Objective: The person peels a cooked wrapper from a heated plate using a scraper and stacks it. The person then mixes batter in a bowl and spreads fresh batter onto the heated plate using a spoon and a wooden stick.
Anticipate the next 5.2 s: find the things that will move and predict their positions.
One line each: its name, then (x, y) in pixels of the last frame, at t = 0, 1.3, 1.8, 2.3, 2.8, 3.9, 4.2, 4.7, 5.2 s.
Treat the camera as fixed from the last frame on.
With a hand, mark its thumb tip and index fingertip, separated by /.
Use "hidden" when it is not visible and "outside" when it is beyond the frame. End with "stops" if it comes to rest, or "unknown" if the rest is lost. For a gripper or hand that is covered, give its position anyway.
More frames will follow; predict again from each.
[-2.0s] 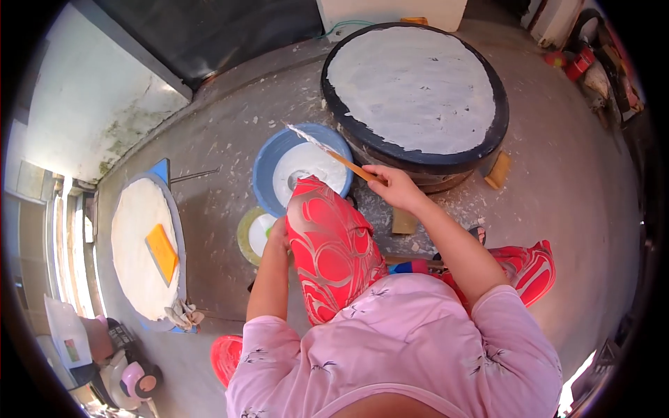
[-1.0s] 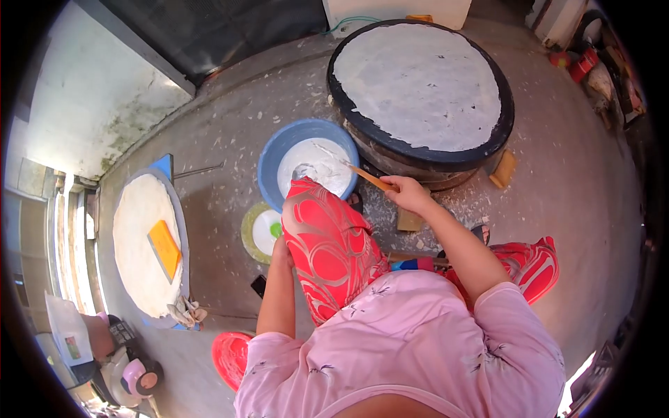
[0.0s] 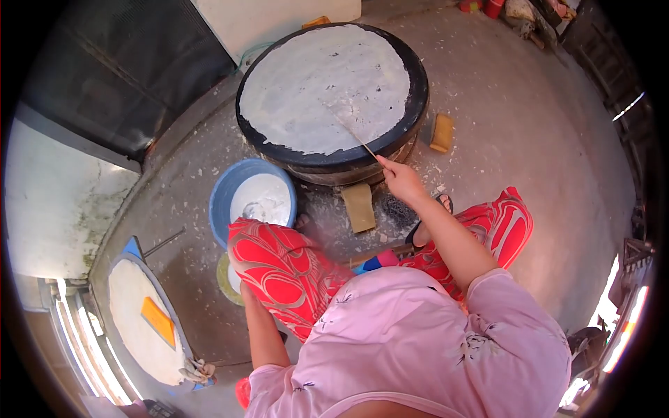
long flat wooden stick: (358, 139) (350, 75) (378, 87) (397, 98) (411, 119) (415, 121) (389, 106) (226, 255) (243, 267)
left hand: (250, 269)/(256, 263) (249, 288)/(255, 280) (250, 283)/(256, 276) (252, 278)/(258, 270) (252, 275)/(258, 266) (251, 271)/(257, 264) (251, 282)/(252, 281) (272, 297)/(264, 300) (264, 303)/(273, 305)
right hand: (387, 169)/(381, 157) (364, 99)/(360, 93) (388, 105)/(381, 96) (409, 129)/(409, 117) (421, 142)/(417, 128) (434, 155)/(428, 141) (418, 148)/(415, 126) (247, 244)/(242, 239) (255, 259)/(257, 255)

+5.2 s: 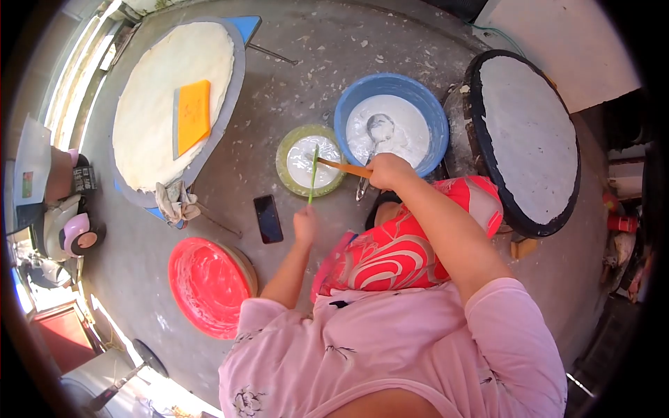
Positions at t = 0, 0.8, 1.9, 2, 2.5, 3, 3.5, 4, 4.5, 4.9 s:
long flat wooden stick: (353, 169) (352, 168) (441, 153) (431, 154) (482, 179) (532, 207) (516, 192) (512, 230) (504, 212) (497, 220)
left hand: (312, 206)/(314, 213) (299, 196)/(297, 201) (316, 209)/(307, 204) (315, 208)/(309, 204) (340, 181)/(338, 170) (416, 201)/(415, 176) (419, 201)/(416, 175) (423, 201)/(418, 174) unknown
right hand: (377, 180)/(377, 175) (390, 174)/(380, 171) (476, 164)/(477, 167) (473, 180)/(470, 175) (513, 252)/(510, 238) (535, 268)/(542, 257) (531, 260)/(536, 248) (526, 286)/(526, 273) (512, 283)/(519, 271) (498, 290)/(508, 278)

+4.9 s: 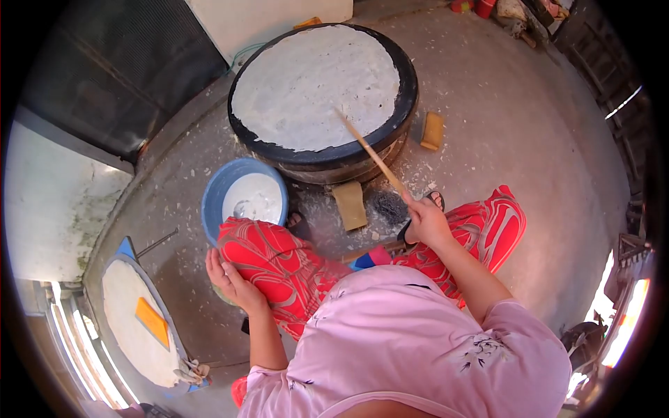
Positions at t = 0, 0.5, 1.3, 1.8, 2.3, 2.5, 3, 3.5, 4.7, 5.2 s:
long flat wooden stick: (375, 158) (289, 189) (275, 194) (264, 197) stops
orange scraper with metal blade: (152, 322) (152, 322) (148, 317) (130, 279) (355, 105) (429, 76) (379, 27) (276, 30) (427, 75) (343, 166)
left hand: (224, 265)/(215, 252) (213, 279)/(199, 268) (164, 317)/(162, 331) (129, 306)/(119, 299) (233, 212)/(207, 186) (221, 234)/(202, 217) (238, 191)/(224, 181) (235, 181)/(226, 179) (223, 239)/(215, 229) (292, 155)/(278, 115)
right hand: (410, 211)/(403, 194) (312, 211)/(302, 193) (297, 227)/(285, 205) (278, 211)/(269, 196) (369, 103)/(375, 88) (432, 72)/(443, 64) (386, 23)/(392, 12) (286, 23)/(277, 15) (430, 75)/(440, 69) (355, 167)/(362, 149)

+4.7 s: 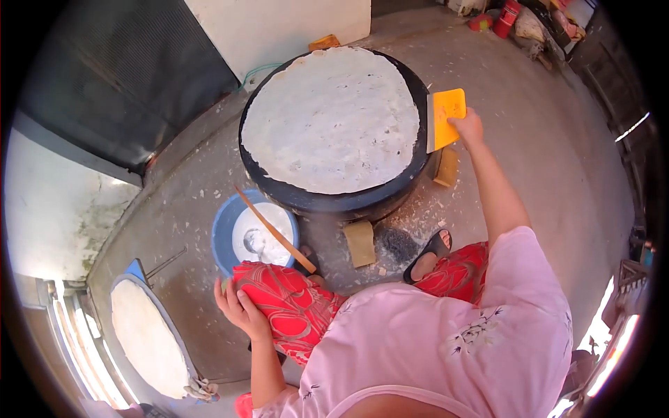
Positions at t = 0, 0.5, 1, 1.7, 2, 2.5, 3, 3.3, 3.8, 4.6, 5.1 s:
orange scraper with metal blade: (446, 119) (357, 221) (357, 207) (322, 143) (348, 148) (383, 215) (393, 246) (360, 206) (179, 174) (204, 261) (230, 195)
large thin round wrapper: (330, 119) (330, 119) (335, 110) (331, 92) (334, 84) (332, 135) (322, 132) (232, 149) (145, 231) (149, 341) (149, 341)
left hand: (239, 292)/(232, 281) (308, 218)/(294, 182) (313, 164)/(311, 161) (293, 120)/(292, 117) (299, 104)/(303, 99) (302, 214)/(282, 204) (259, 174)/(258, 175) (148, 120)/(147, 110) (67, 261)/(65, 253) (179, 380)/(176, 378) (181, 380)/(177, 378)
right hand: (450, 119)/(460, 112) (369, 222)/(376, 202) (371, 216)/(364, 208) (330, 150)/(328, 148) (367, 158)/(357, 149) (403, 224)/(400, 205) (415, 217)/(403, 199) (343, 147)/(351, 102) (140, 130)/(135, 127) (170, 237)/(154, 219) (216, 174)/(223, 182)

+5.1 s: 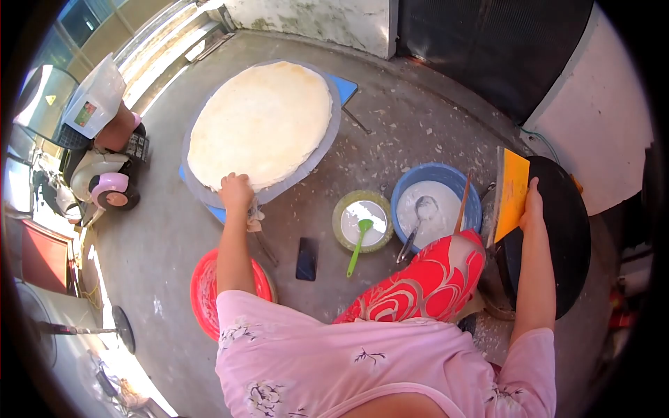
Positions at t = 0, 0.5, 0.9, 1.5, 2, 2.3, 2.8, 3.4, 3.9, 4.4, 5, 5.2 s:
long flat wooden stick: (462, 208) (462, 208) (462, 208) (456, 218) (562, 224) (560, 257) (549, 332) (524, 270) (528, 224) (425, 240) (396, 230) (393, 228)
green plastic spoon: (359, 245) (359, 245) (359, 245) (359, 245) (359, 245) (359, 245) (359, 245) (359, 245) (369, 236) (360, 231) (351, 227) (372, 230)
orange scraper with metal blade: (509, 194) (385, 133) (285, 131) (290, 127) stops
left hand: (247, 186)/(246, 179) (374, 167)/(378, 166) (285, 143)/(285, 141) (329, 160)/(327, 157) (369, 236)/(369, 228) (383, 243)/(383, 235) (397, 250)/(399, 244) (394, 254)/(396, 248) (375, 258)/(375, 250) (360, 256)/(351, 246) (347, 242)/(346, 245) (359, 254)/(359, 258)
right hand: (528, 180)/(517, 184) (421, 158)/(412, 151) (480, 223)/(477, 221) (446, 254)/(446, 255) (555, 249)/(558, 243) (534, 279)/(544, 264) (522, 343)/(534, 343) (510, 331)/(524, 316) (542, 281)/(546, 264) (458, 257)/(456, 251) (425, 245)/(420, 240) (425, 247)/(411, 234)

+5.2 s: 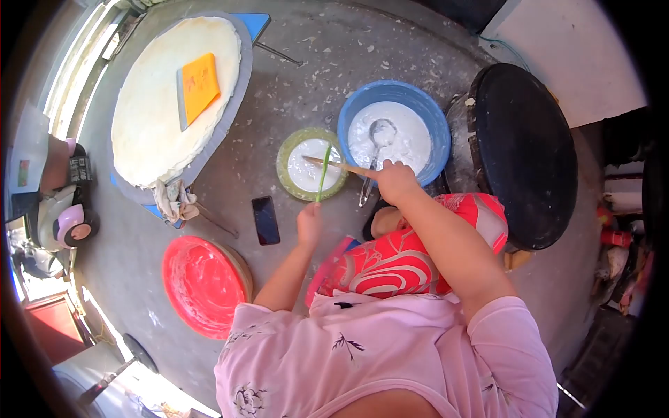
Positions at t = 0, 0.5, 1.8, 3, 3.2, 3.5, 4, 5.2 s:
long flat wooden stick: (347, 167) (396, 156) (546, 234) (524, 188) (526, 185) (530, 189) (520, 197) (532, 187)
green plastic spoon: (324, 173) (319, 173) (358, 215) stops
metal ladle: (375, 155) (375, 155) (367, 148) (364, 145) (392, 165) (395, 168) (396, 138) (487, 90)
left hand: (316, 205)/(317, 209) (325, 192)/(320, 192) (354, 168)/(350, 167) (360, 166)/(354, 169) (388, 176)/(385, 182) (387, 178)/(396, 186) (383, 175)/(392, 180) (492, 121)/(497, 130)
right hand: (388, 185)/(369, 172) (448, 174)/(427, 162) (541, 276)/(545, 264) (531, 264)/(534, 249) (534, 262)/(536, 245) (532, 265)/(534, 250) (523, 274)/(526, 261) (528, 252)/(537, 235)

